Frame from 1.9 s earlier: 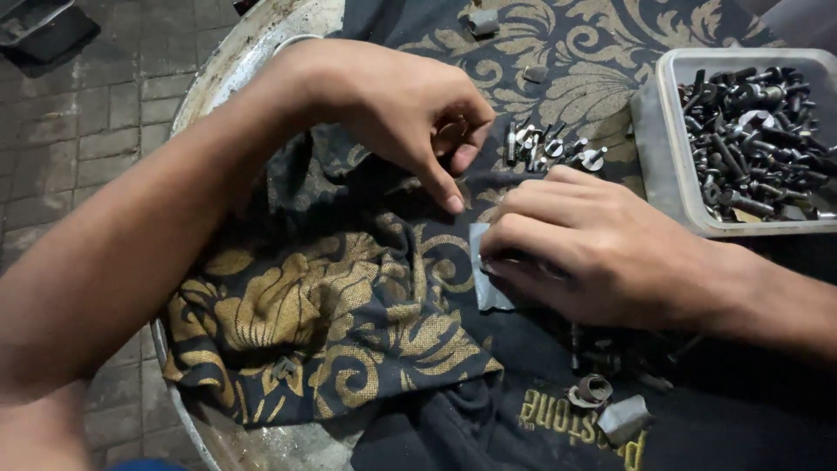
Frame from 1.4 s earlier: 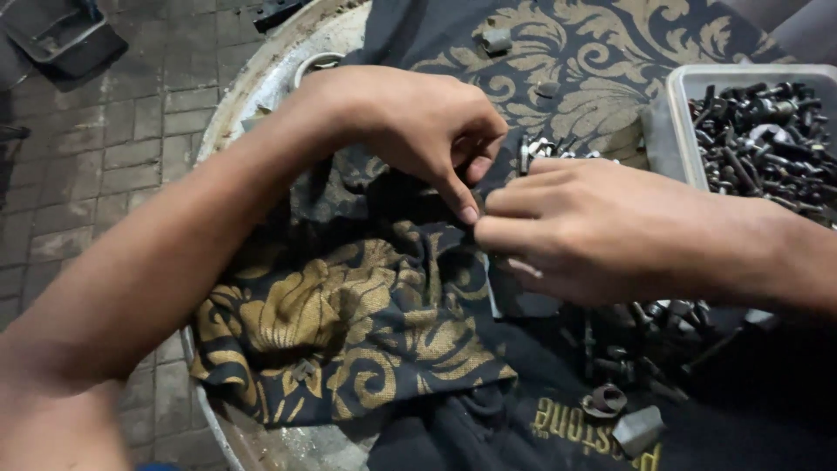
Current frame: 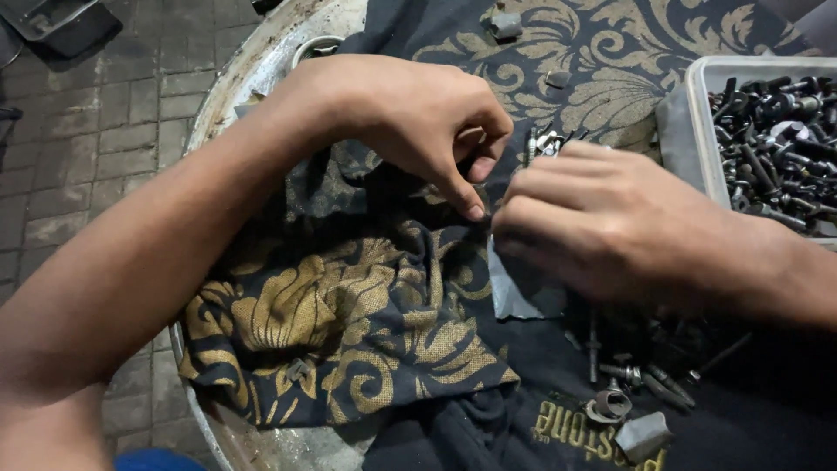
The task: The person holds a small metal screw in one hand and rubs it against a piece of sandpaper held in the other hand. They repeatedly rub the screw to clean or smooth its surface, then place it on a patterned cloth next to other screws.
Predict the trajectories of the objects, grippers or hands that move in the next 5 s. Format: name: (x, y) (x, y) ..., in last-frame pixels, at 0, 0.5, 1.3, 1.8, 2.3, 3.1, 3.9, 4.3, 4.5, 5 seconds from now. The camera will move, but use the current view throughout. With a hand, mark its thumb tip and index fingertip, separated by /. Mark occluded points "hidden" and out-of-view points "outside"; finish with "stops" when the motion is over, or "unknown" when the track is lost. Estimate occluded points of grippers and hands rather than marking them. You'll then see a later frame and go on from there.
right hand: (503, 243)/(501, 230) (501, 240)/(506, 229) (509, 247)/(510, 247) (496, 255)/(506, 249) (502, 253)/(511, 253) (502, 267)/(520, 256) (507, 254)/(506, 237) (506, 255)/(516, 254) (515, 248)/(520, 240) (507, 244)/(530, 236)

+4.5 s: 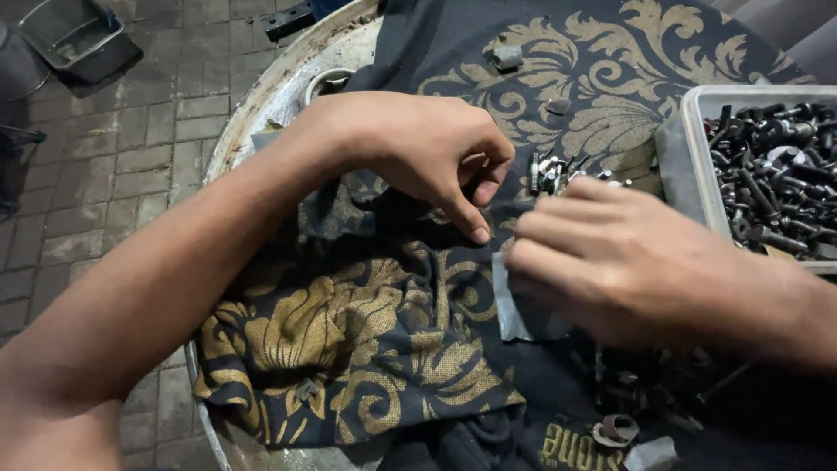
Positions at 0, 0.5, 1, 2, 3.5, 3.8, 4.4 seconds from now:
left hand: (482, 244)/(470, 203) (481, 246)/(472, 202) (481, 245)/(472, 203) (480, 246)/(472, 203) (475, 220)/(474, 205) (486, 237)/(485, 198) (492, 233)/(484, 202)
right hand: (518, 271)/(523, 264) (510, 267)/(532, 260) (505, 273)/(527, 261) (514, 266)/(511, 255) stops

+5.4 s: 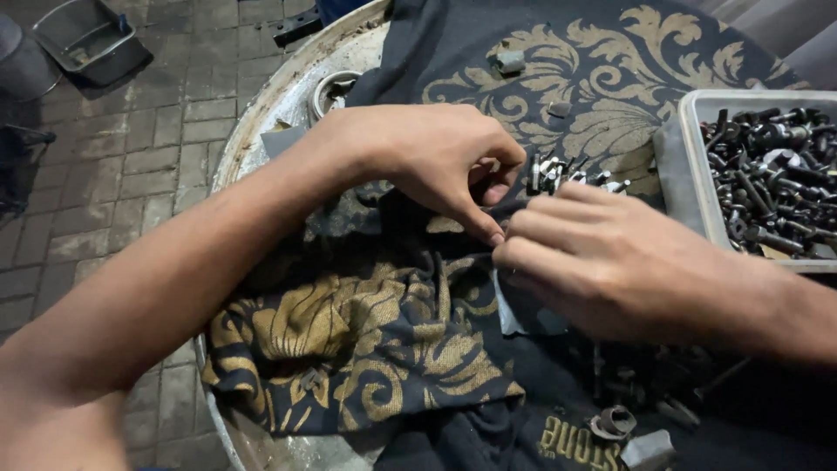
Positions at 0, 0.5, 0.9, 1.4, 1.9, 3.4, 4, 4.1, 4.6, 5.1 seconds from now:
right hand: (513, 268)/(510, 264) (512, 268)/(516, 270) (508, 268)/(512, 256) (511, 260)/(515, 257) (517, 254)/(511, 242) (527, 251)/(507, 237) (510, 265)/(507, 251) (514, 263)/(505, 250) (515, 261)/(503, 242) (504, 264)/(512, 243)

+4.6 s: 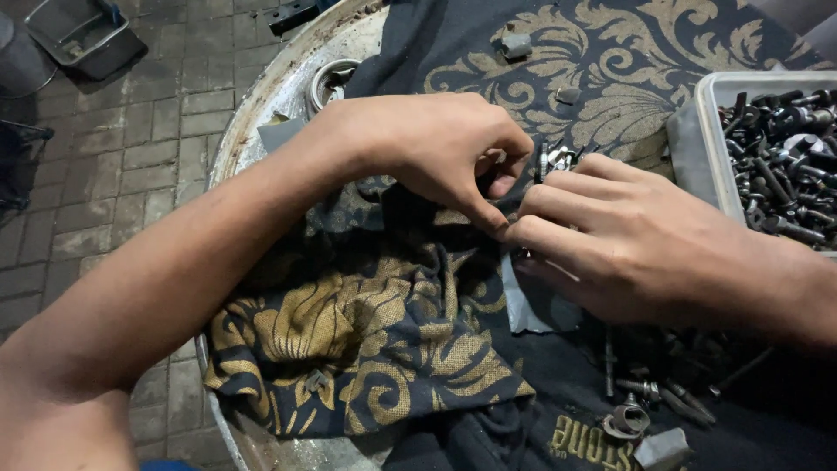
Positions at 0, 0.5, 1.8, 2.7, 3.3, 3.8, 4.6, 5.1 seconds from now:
left hand: (496, 228)/(488, 188) (494, 227)/(489, 191) (513, 214)/(489, 186) stops
right hand: (523, 256)/(511, 237) (513, 259)/(521, 238) (515, 265)/(516, 255) (509, 268)/(520, 244) (513, 255)/(521, 233) (512, 278)/(518, 253) (519, 268)/(522, 267) (525, 271)/(515, 253)

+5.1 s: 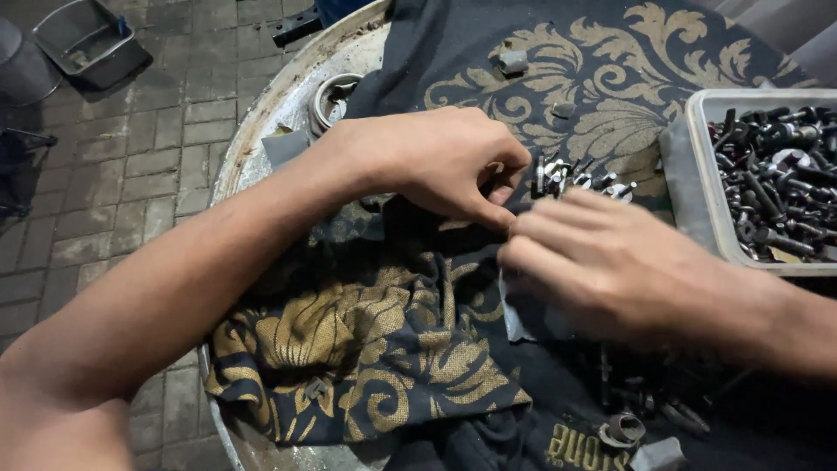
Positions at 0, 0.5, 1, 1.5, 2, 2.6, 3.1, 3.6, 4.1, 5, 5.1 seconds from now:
right hand: (522, 279)/(513, 262) (509, 262)/(523, 241) (519, 282)/(515, 267) (506, 280)/(511, 264) (511, 280)/(515, 258) (526, 262)/(518, 253) (524, 268)/(510, 254) (524, 270)/(509, 255) (519, 280)/(513, 257) (503, 278)/(518, 260) (506, 276)/(514, 259)

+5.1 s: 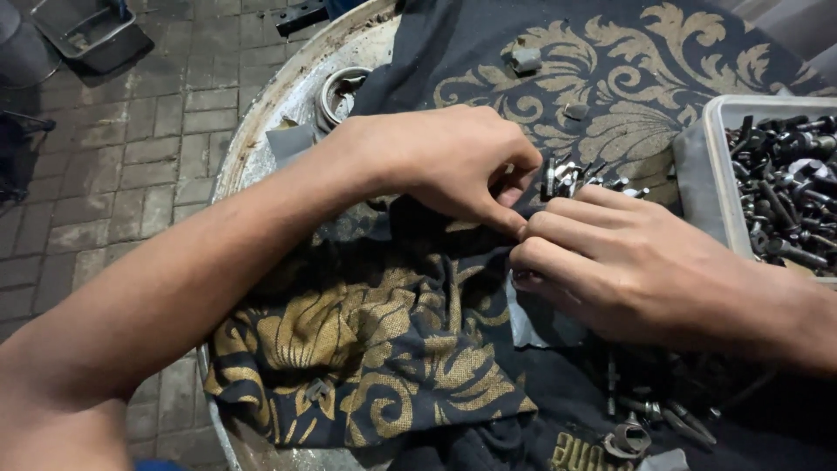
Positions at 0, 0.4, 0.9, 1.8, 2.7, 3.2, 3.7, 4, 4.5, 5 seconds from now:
right hand: (516, 280)/(525, 264) (522, 275)/(527, 264) (522, 276)/(528, 265) (524, 273)/(523, 257) (522, 261)/(532, 257) (526, 278)/(547, 270) (524, 319)/(526, 314) (521, 321)/(519, 310) (525, 317)/(519, 315) (525, 332)/(536, 334)

